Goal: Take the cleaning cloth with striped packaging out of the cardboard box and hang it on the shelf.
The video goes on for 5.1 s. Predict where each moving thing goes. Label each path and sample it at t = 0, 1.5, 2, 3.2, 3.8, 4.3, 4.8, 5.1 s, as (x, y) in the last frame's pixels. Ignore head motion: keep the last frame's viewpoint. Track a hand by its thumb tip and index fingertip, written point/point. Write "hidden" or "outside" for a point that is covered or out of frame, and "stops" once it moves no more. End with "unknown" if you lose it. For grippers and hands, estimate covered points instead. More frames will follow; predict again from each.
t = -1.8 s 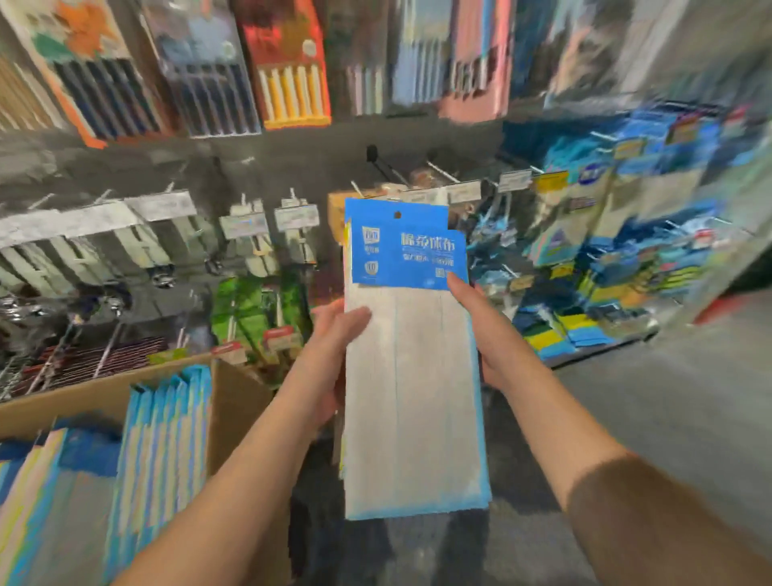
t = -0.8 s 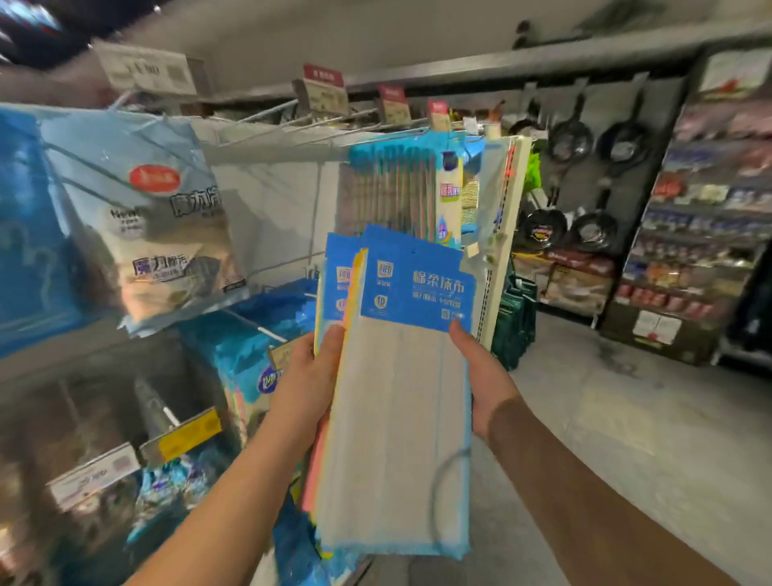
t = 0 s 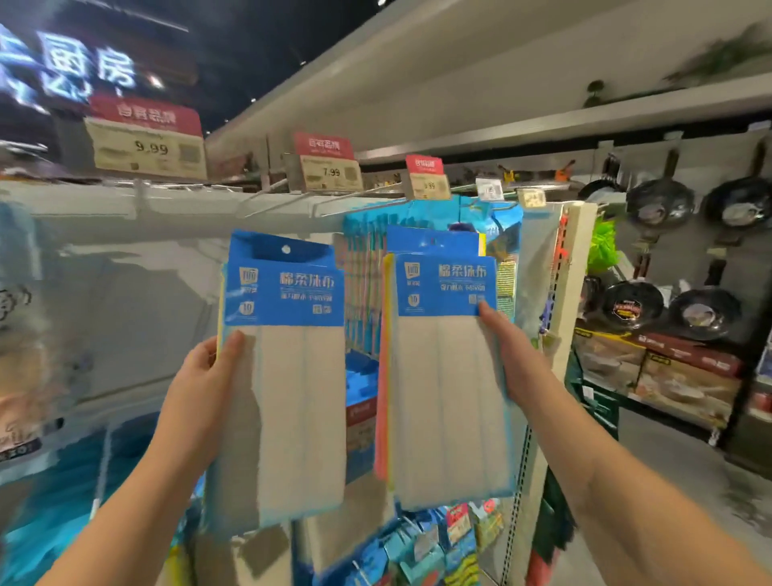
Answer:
white cloth pack with blue header: (446, 369) (401, 297) (377, 289) (366, 261) (366, 261) hidden hidden hidden
white cloth pack with blue header: (281, 384) (307, 334) (321, 334) (417, 298) (400, 300) (373, 288) (373, 286) (365, 304)
left hand: (233, 331)/(240, 343) (262, 300)/(274, 310) (278, 297)/(286, 305) (389, 262)/(383, 271) (383, 307)/(366, 306) (357, 309)/(345, 301) (364, 325)/(329, 330) (314, 463)/(306, 452)
right hand: (478, 307)/(461, 305) (414, 254)/(408, 262) (383, 258)/(384, 262) (445, 264)/(435, 270) (422, 284)/(415, 299) (393, 291)/(394, 306) (397, 320)/(409, 332) (398, 459)/(403, 482)

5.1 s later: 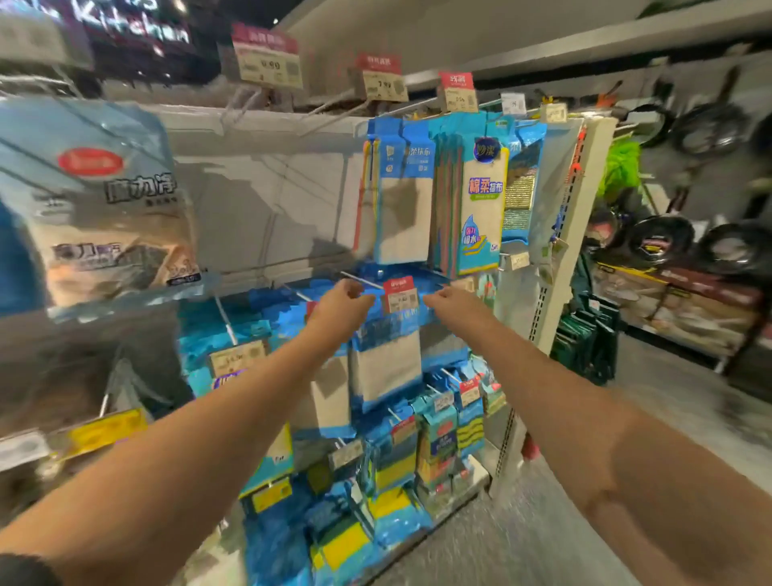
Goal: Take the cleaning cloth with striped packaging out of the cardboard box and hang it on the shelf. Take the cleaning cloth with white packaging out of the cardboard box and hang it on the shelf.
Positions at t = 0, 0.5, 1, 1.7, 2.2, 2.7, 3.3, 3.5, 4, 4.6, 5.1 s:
left hand: (370, 298)/(363, 296) outside unknown
right hand: (426, 297)/(429, 315) outside unknown

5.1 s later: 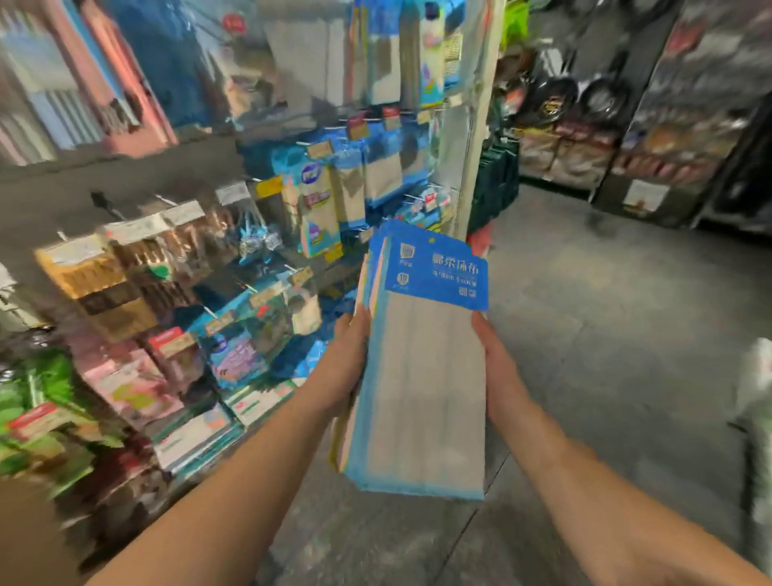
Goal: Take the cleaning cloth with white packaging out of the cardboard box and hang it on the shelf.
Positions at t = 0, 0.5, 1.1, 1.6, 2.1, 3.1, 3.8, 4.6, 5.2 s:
white cloth pack with blue header: (425, 365) (484, 243) (454, 135) (446, 91) (438, 51) (427, 47) (396, 45) (409, 17) (409, 17)
white cloth pack with blue header: (365, 326) (442, 225) (418, 130) (418, 80) (395, 62) (394, 61) (391, 62) (420, 60) (428, 41)
left hand: (360, 296)/(375, 319) (454, 209)/(458, 223) (420, 111)/(418, 122) (417, 58)/(412, 79) (383, 36)/(374, 59) (375, 41)/(373, 56) (371, 44)/(369, 57) (404, 43)/(401, 55) (413, 16)/(408, 31)
right hand: (468, 316)/(443, 318) (519, 214)/(501, 218) (471, 117)/(462, 120) (456, 60)/(447, 70) (445, 19)/(435, 33) (432, 14)/(422, 27) (402, 29)/(398, 35) (427, 44)/(417, 50) (437, 7)/(424, 23)

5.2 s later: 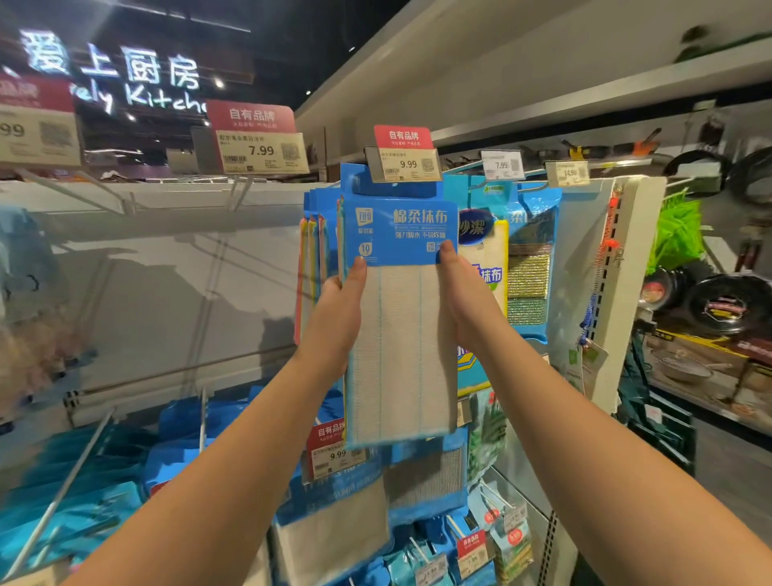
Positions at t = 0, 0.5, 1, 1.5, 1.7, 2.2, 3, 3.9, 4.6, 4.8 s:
white cloth pack with blue header: (401, 312) (383, 307) (369, 293) stops
left hand: (362, 254)/(367, 275) (364, 316)/(347, 327) (347, 319)/(331, 326) (342, 316)/(318, 334) (312, 344)/(301, 358) outside unknown
right hand: (437, 235)/(417, 257) (412, 271)/(410, 294) (397, 307)/(403, 322) (392, 309)/(410, 331) (389, 337)/(412, 352) outside unknown

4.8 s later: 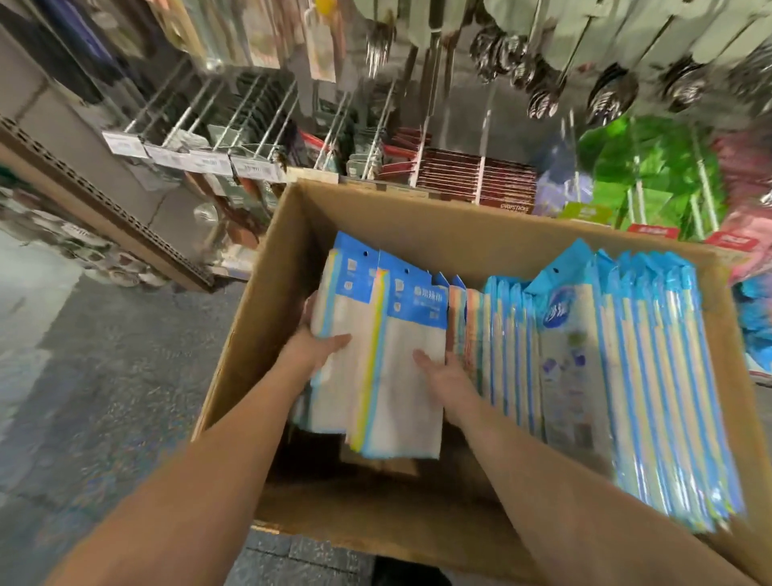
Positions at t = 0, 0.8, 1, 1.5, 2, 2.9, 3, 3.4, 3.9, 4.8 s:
white cloth pack with blue header: (401, 360) (560, 418) outside outside hidden hidden hidden hidden hidden hidden
white cloth pack with blue header: (339, 336) (482, 503) outside outside hidden hidden hidden hidden hidden hidden
left hand: (350, 340)/(326, 326) (513, 519)/(479, 430) outside/(742, 577) outside unknown
right hand: (413, 351)/(424, 352) (592, 464)/(590, 413) outside outside unknown

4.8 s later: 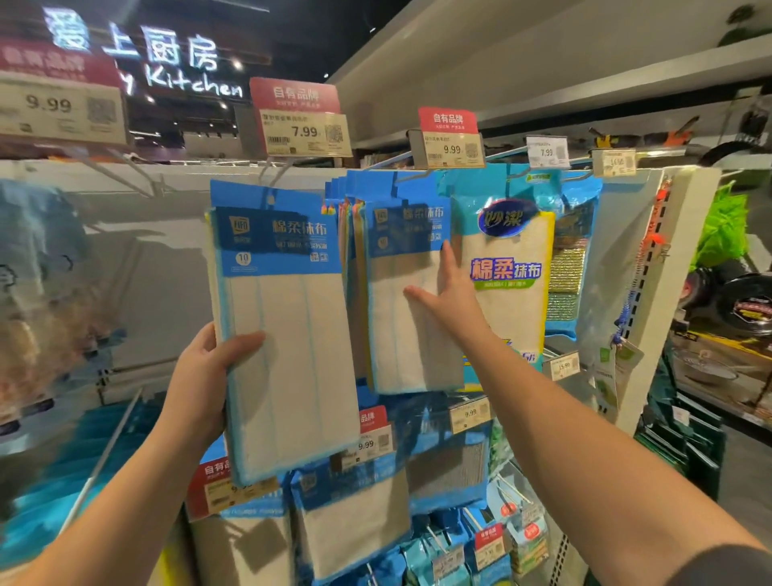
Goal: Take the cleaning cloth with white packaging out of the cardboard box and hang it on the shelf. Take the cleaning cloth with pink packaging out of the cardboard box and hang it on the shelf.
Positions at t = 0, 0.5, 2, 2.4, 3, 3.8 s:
white cloth pack with blue header: (410, 285) (363, 275) (363, 275) (363, 275) (363, 275) hidden
white cloth pack with blue header: (286, 332) (323, 339) (410, 293) (418, 288) (428, 297) (428, 297)
left hand: (264, 335)/(259, 320) (298, 359)/(296, 331) (392, 320)/(368, 312) (394, 317)/(369, 318) (317, 453)/(312, 457) unknown
right hand: (405, 286)/(447, 240) (429, 306)/(438, 287) (427, 303)/(455, 260) (424, 300)/(450, 259) (434, 445)/(443, 412) unknown

